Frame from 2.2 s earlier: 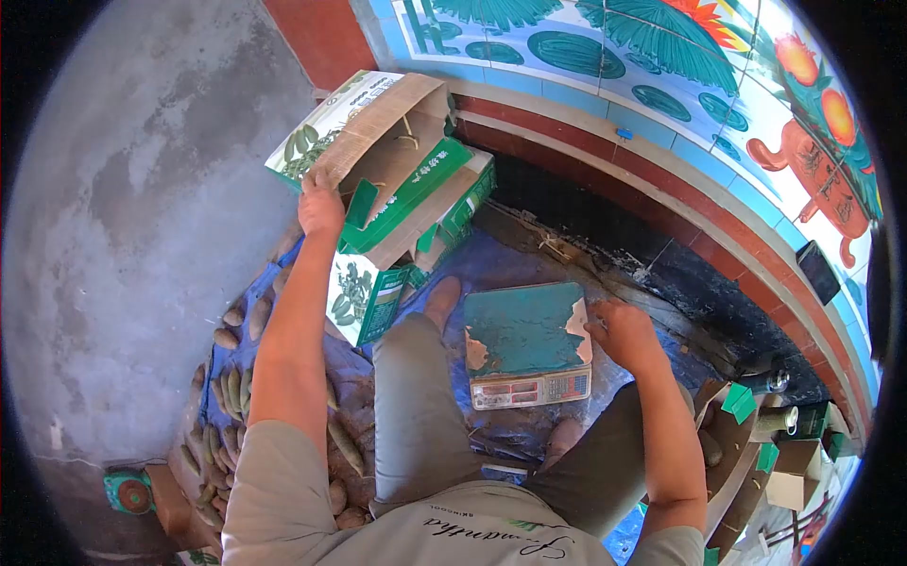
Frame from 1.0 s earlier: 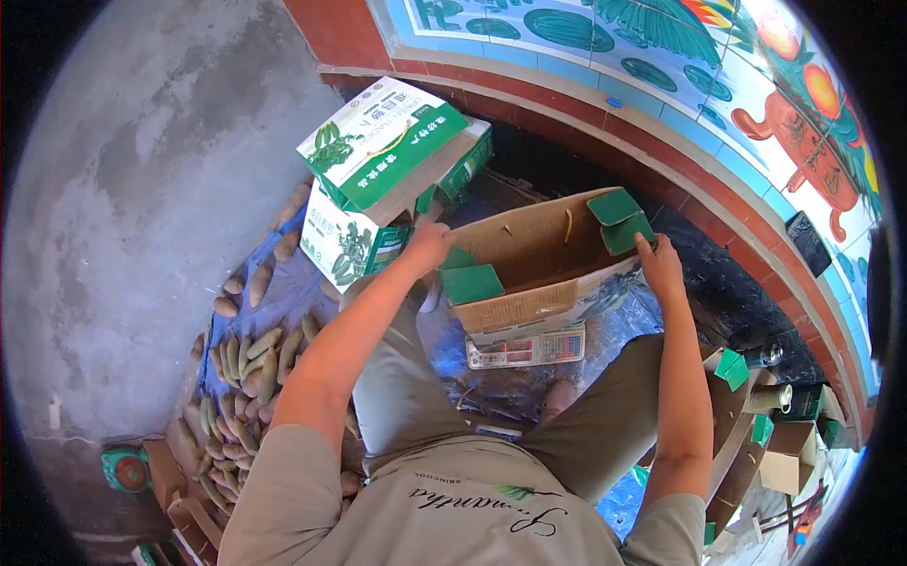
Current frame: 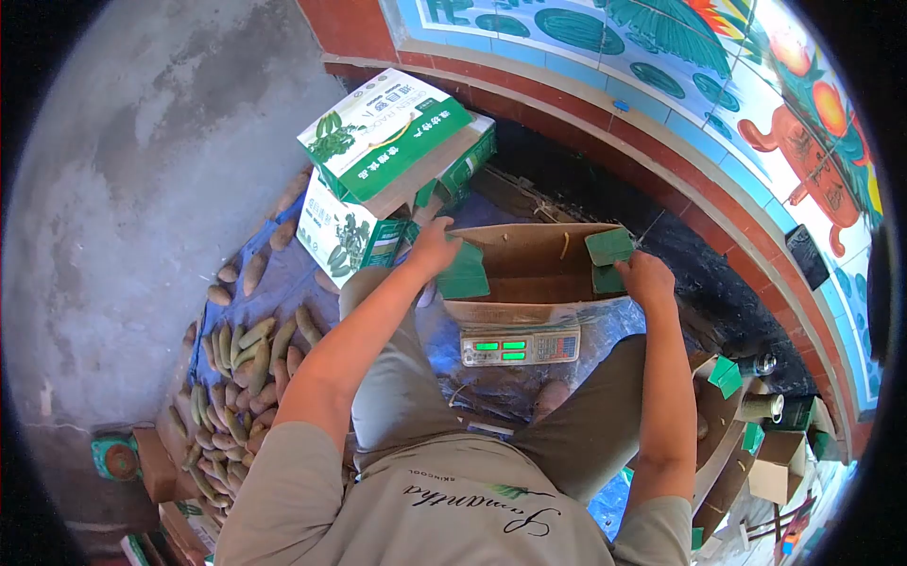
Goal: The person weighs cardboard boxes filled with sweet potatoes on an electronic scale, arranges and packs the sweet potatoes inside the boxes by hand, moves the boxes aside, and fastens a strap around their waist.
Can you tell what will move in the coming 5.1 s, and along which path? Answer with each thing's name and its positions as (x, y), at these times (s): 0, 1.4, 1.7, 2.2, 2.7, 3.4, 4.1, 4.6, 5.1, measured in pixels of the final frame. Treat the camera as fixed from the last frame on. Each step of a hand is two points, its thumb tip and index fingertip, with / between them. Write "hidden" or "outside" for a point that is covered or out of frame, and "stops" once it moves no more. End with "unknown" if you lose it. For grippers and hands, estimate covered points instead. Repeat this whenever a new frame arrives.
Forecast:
open cardboard box with green flaps: (536, 269) (527, 265) (526, 265) (527, 265) (529, 267) (521, 261) (524, 254) (535, 250) (528, 270)
long tapered sweet potato: hidden hidden hidden hidden hidden hidden (354, 489) (361, 491) (331, 377)
left hand: (456, 239)/(450, 218) outside/(518, 482) outside/(492, 444) (430, 552)/(471, 443) (405, 423)/(408, 446) (344, 441)/(337, 433) (364, 506)/(352, 493) (368, 511)/(359, 507) (329, 401)/(329, 401)
right hand: (619, 263)/(635, 268) (586, 247)/(599, 246) (586, 246)/(600, 246) (585, 247)/(598, 246) (583, 248)/(594, 248) (566, 302)/(567, 291) (566, 295)/(569, 290) (575, 290)/(576, 283) (563, 301)/(567, 289)

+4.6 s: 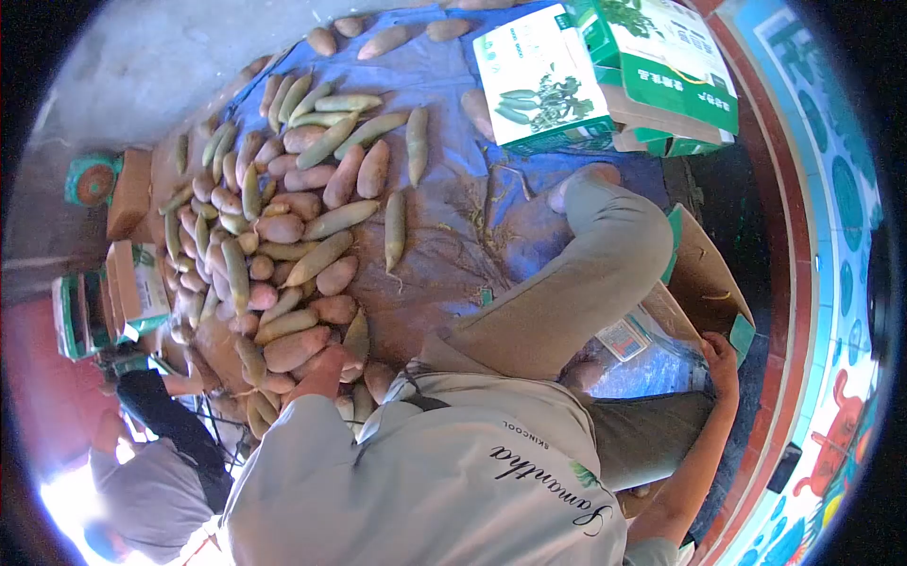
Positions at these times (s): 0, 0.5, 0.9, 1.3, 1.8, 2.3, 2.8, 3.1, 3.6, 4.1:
open cardboard box with green flaps: (704, 283) (697, 298) (707, 305) (709, 309) (706, 307) (701, 290) (700, 281) stops
long tapered sweet potato: (356, 340) (442, 222) (675, 166) (732, 303) hidden hidden hidden hidden hidden hidden
plump reddish sweet potato: hidden hidden hidden hidden hidden hidden (352, 359) (357, 359) (358, 353) (368, 349)
left hand: (351, 366)/(341, 354) (425, 248)/(418, 245) (650, 198)/(641, 148) (715, 309)/(729, 276) (705, 301)/(716, 295) (516, 172)/(525, 160) (358, 331)/(350, 322) (358, 366)/(353, 350) (361, 370)/(359, 339) (374, 363)/(374, 342)

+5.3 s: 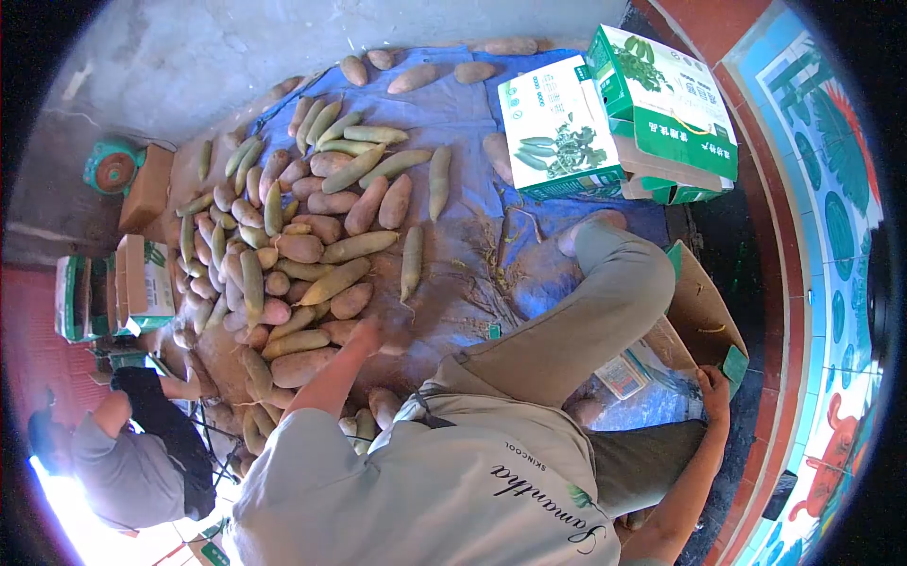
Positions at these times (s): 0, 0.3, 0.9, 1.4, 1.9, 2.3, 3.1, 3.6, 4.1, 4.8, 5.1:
open cardboard box with green flaps: (700, 316) (700, 318) (699, 318) (699, 324) (697, 333) (700, 339) (694, 333) (694, 335) (691, 333) (697, 325) (696, 323)
plump reddish sweet potato: (391, 340) (418, 314) (419, 316) (511, 207) (709, 256) (698, 328) hidden hidden hidden hidden hidden
left hand: (379, 338)/(377, 326) (411, 319)/(406, 308) (417, 326)/(411, 312) (502, 215)/(487, 195) (697, 255)/(694, 224) (700, 317)/(704, 300) (568, 208)/(572, 195) (391, 296)/(387, 285) (383, 314)/(379, 305) (408, 311)/(399, 286) (418, 296)/(400, 278)
right hand: (700, 372)/(700, 372) (700, 374)/(701, 372) (698, 376)/(702, 371) (687, 379)/(695, 369) (690, 378)/(694, 373) (690, 376)/(692, 371) (687, 376)/(690, 373) (683, 375)/(684, 373) (680, 374)/(682, 371) (688, 374)/(694, 372) (688, 374)/(692, 374)

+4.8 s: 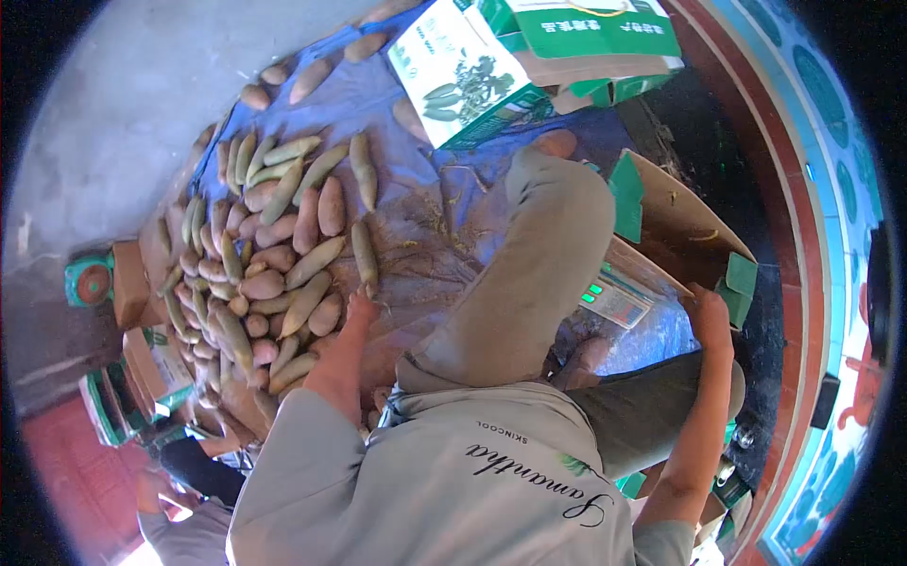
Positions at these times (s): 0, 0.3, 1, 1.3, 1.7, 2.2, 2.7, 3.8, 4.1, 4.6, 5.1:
slender greenish sweet potato with a root tail: (364, 255) (364, 255) (371, 247) (373, 244) (383, 225) (497, 115) (715, 246) hidden hidden hidden hidden
left hand: (380, 305)/(365, 284) (382, 290)/(361, 277) (380, 276)/(381, 283) (386, 275)/(387, 287) (373, 237)/(374, 249) (456, 156)/(452, 187) (704, 238)/(678, 251) (358, 286)/(350, 284) (343, 355)/(335, 349) (336, 383)/(331, 371) (334, 380)/(329, 369)

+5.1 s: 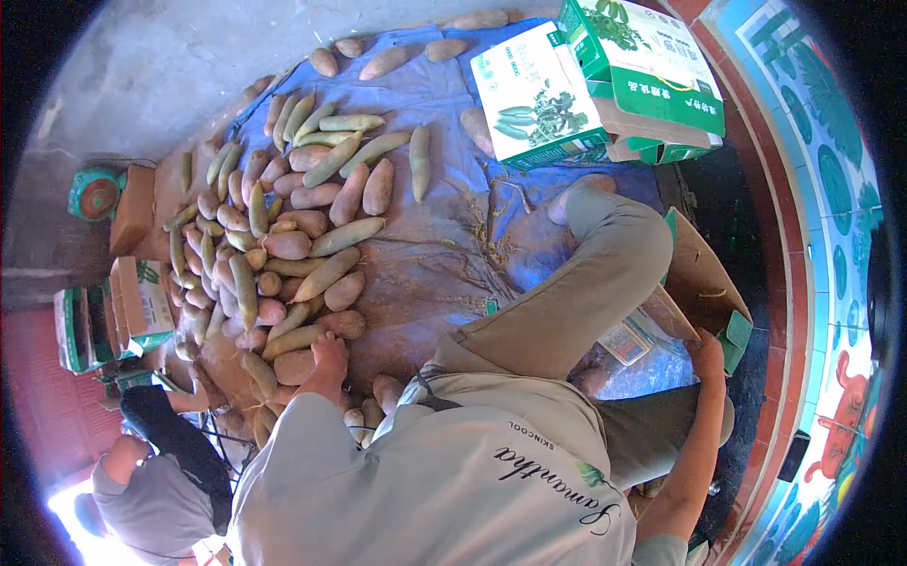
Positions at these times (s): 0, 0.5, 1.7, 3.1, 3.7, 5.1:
open cardboard box with green flaps: (701, 287) (694, 291) (697, 296) (699, 301) (699, 301) (730, 349)
left hand: (340, 358)/(337, 346) (333, 363)/(337, 349) (429, 245)/(427, 233) (602, 159)/(607, 141) (715, 250)/(737, 240) (723, 306)/(727, 306)
right hand: (688, 344)/(696, 333) (685, 343)/(693, 334) (690, 343)/(695, 336) (636, 464)/(642, 471) (765, 437)/(781, 445) (734, 395)/(733, 401)

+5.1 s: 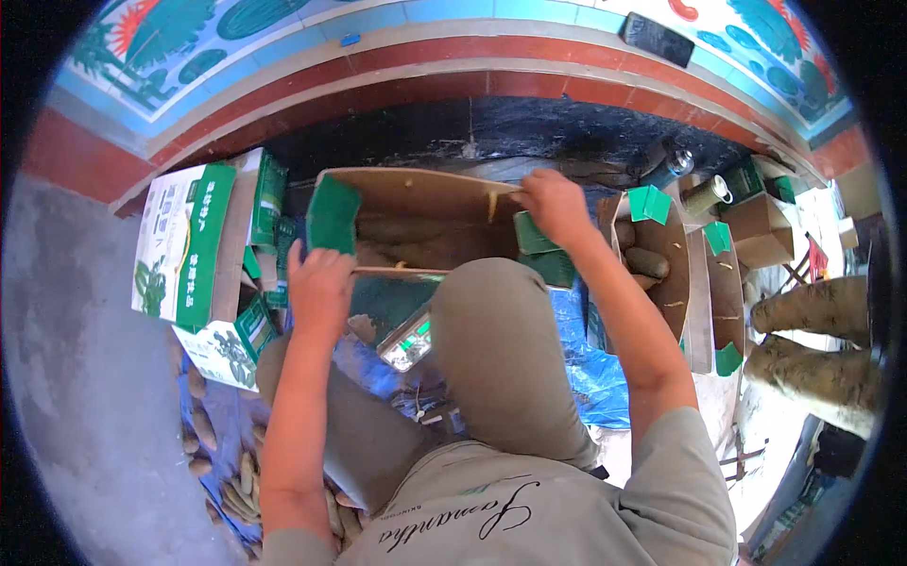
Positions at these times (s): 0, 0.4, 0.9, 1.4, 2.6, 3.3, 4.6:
open cardboard box with green flaps: (432, 226) (503, 232) (567, 246) (578, 269) (580, 270) (584, 272) (592, 278)
left hand: (350, 273)/(349, 269) (408, 255)/(407, 244) (393, 264)/(389, 246) (364, 284)/(360, 268) (351, 308)/(346, 291) stops
right hand: (517, 197)/(529, 194) (586, 219)/(597, 221) (619, 284)/(626, 292) (630, 306)/(639, 310) (607, 304)/(617, 299) (610, 296)/(619, 295) (693, 330)/(713, 319)

